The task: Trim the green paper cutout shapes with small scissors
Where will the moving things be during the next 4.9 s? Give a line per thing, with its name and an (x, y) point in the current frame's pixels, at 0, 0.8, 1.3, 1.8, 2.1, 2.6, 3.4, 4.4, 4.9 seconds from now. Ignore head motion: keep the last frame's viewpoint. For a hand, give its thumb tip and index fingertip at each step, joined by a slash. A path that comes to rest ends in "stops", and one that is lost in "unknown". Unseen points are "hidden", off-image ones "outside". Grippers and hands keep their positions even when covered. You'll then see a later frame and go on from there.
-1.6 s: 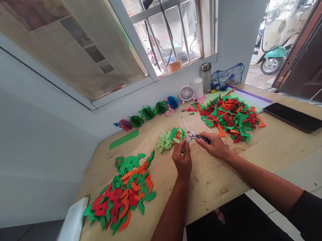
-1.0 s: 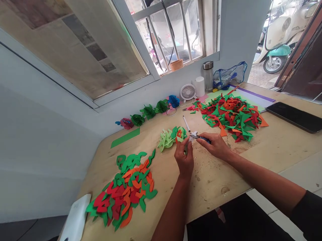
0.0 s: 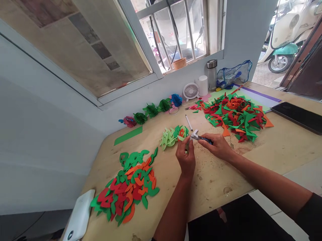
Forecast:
small blue-handled scissors: (202, 139) (207, 133) (204, 137) (200, 142) (200, 142) (202, 138) (205, 135) (203, 142) (208, 143)
light green curved paper cutout: (181, 138) (182, 145) hidden hidden hidden hidden hidden hidden hidden
thin white tape roll: (192, 141) (200, 148) stops
left hand: (191, 143)/(190, 137) (199, 143)/(199, 134) (191, 141)/(191, 136) (188, 140)/(188, 136) (188, 140)/(189, 138) (186, 139)/(187, 139) (194, 140)/(195, 142) (190, 140)/(192, 142) (194, 141)/(196, 143)
right hand: (199, 141)/(201, 144) (204, 137)/(206, 133) (201, 141)/(204, 138) (198, 146)/(202, 142) (198, 147)/(200, 143) (199, 142)/(202, 141) (201, 138)/(201, 140) (204, 136)/(213, 142) (201, 141)/(201, 143)

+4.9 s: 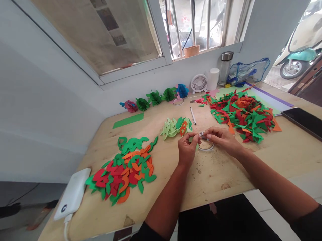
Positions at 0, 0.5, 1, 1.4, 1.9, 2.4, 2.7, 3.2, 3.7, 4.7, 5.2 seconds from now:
left hand: (199, 135)/(200, 138) (201, 136)/(202, 138) (200, 135)/(202, 136) (210, 143)/(211, 146) (208, 141)/(211, 145) (203, 138)/(205, 134) (206, 140)/(207, 132) (203, 138)/(203, 135) (202, 136)/(200, 133) stops
right hand: (206, 136)/(205, 138) (204, 138)/(204, 137) (207, 134)/(205, 133) (206, 135)/(203, 127) (209, 132)/(207, 124) (212, 128)/(210, 122) (210, 129)/(209, 121) (212, 128)/(212, 120) (211, 128)/(212, 121) (214, 128)/(210, 117) (214, 128)/(210, 117)

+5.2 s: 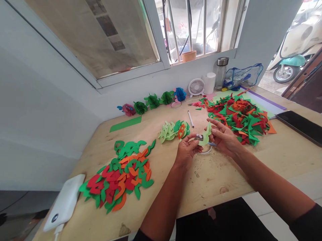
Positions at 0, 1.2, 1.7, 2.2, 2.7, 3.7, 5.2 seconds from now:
light green curved paper cutout: (206, 137) (204, 137) (200, 139) (201, 141) (197, 139) stops
left hand: (201, 141)/(197, 136) (202, 140)/(193, 129) (199, 139)/(193, 130) stops
right hand: (212, 131)/(208, 120) (208, 134)/(205, 124) (206, 137)/(202, 126) (206, 137)/(202, 127) (203, 139)/(203, 141) (200, 142)/(201, 144) (200, 142)/(201, 147)

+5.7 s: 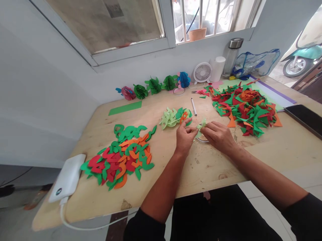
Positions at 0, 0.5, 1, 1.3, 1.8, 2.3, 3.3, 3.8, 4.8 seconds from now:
right hand: (204, 131)/(203, 136) (202, 133)/(200, 132) (206, 127)/(204, 131) (206, 124)/(209, 130) (210, 120)/(210, 127) (212, 119)/(215, 129) (247, 104)/(250, 105) (226, 112)/(230, 101) (206, 126)/(209, 132)

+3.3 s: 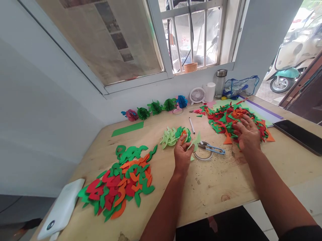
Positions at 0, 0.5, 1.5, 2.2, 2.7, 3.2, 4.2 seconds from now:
light green curved paper cutout: (196, 142) (196, 142) (200, 144) (201, 144) (205, 144) stops
left hand: (196, 144)/(188, 135) (197, 144)/(189, 135) (202, 149)/(193, 135) (199, 148)/(192, 135) (200, 147)/(193, 135) (204, 152)/(199, 134) (203, 150)/(196, 135)
right hand: (238, 122)/(240, 122) (220, 129)/(222, 119) (203, 143)/(207, 149) (205, 146)/(204, 148) (208, 137)/(211, 143) (209, 137)/(212, 142) (208, 137)/(209, 148)

